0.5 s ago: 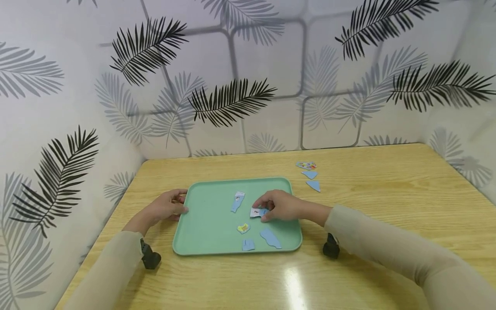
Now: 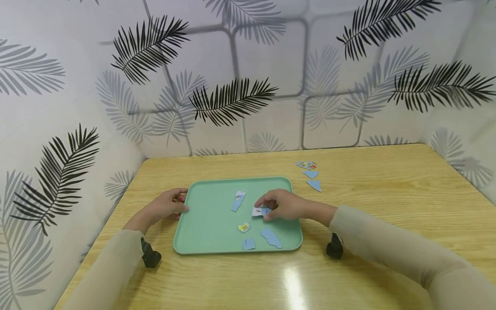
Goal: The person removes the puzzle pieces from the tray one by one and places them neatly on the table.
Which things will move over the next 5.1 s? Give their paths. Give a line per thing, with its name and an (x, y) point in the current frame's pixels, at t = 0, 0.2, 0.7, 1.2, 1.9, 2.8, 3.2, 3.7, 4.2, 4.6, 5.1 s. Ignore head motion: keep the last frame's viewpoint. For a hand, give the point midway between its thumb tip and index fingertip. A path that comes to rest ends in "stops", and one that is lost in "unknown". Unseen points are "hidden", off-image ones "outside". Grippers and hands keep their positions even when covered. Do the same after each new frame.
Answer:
white and blue rectangular puzzle piece: (260, 212) (262, 211) (271, 207) (288, 201) (309, 197) (319, 196) stops
right hand: (261, 209) (262, 208) (269, 204) (285, 198) (304, 194) (313, 192) stops

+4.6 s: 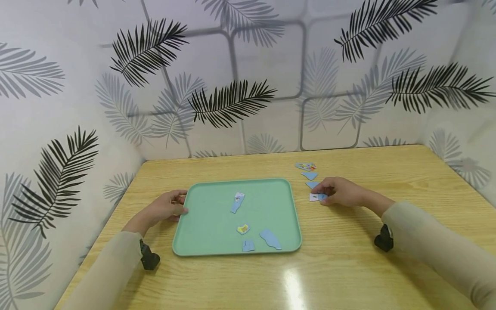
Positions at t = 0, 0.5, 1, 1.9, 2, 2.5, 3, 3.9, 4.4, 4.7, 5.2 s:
right hand: (312, 194) (312, 194) (312, 194) (297, 195) (294, 197) (279, 212) (271, 227) (269, 234) (269, 232) stops

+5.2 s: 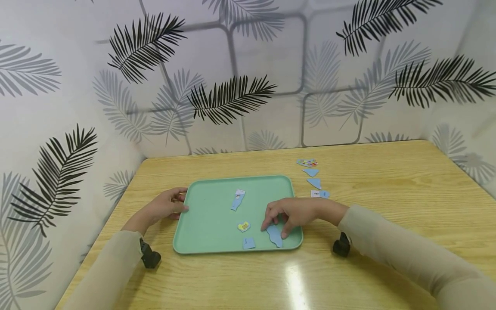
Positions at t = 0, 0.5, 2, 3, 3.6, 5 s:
long plain blue puzzle piece: (275, 235) (276, 235) (280, 211) (299, 203) (317, 204) (321, 204)
right hand: (271, 228) (273, 229) (277, 210) (297, 202) (314, 201) (316, 201)

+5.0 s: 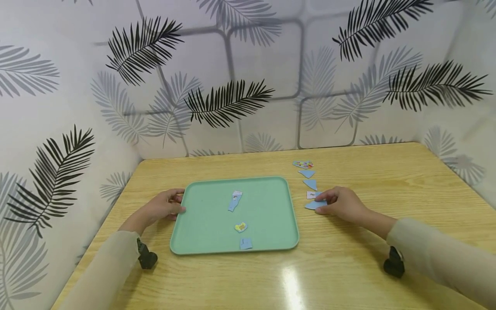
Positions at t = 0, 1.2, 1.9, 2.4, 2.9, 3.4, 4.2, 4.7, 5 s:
right hand: (312, 202) (313, 203) (307, 198) (287, 200) (262, 200) (246, 199) (238, 196) stops

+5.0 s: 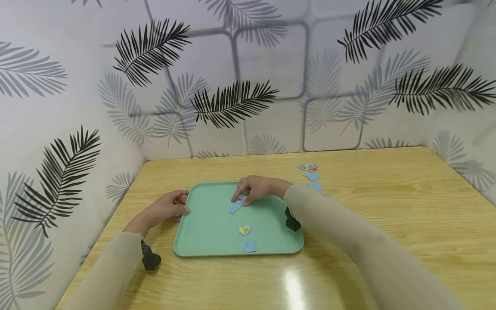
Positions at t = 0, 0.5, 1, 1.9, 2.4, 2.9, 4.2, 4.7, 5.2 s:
long blue puzzle piece with white tip: (239, 204) (237, 205) (236, 204) (251, 200) (269, 197) (286, 199) (324, 213) (325, 219) (325, 220)
right hand: (240, 199) (240, 200) (240, 200) (253, 197) (270, 195) (286, 197) (321, 209) (322, 214) (321, 214)

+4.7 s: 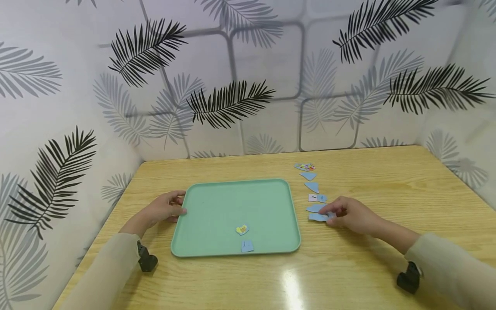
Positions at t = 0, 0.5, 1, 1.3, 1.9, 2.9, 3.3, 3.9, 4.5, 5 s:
right hand: (319, 213) (318, 213) (317, 213) (317, 213) (317, 214) (318, 213) (315, 208) (293, 204) (267, 207) (249, 217)

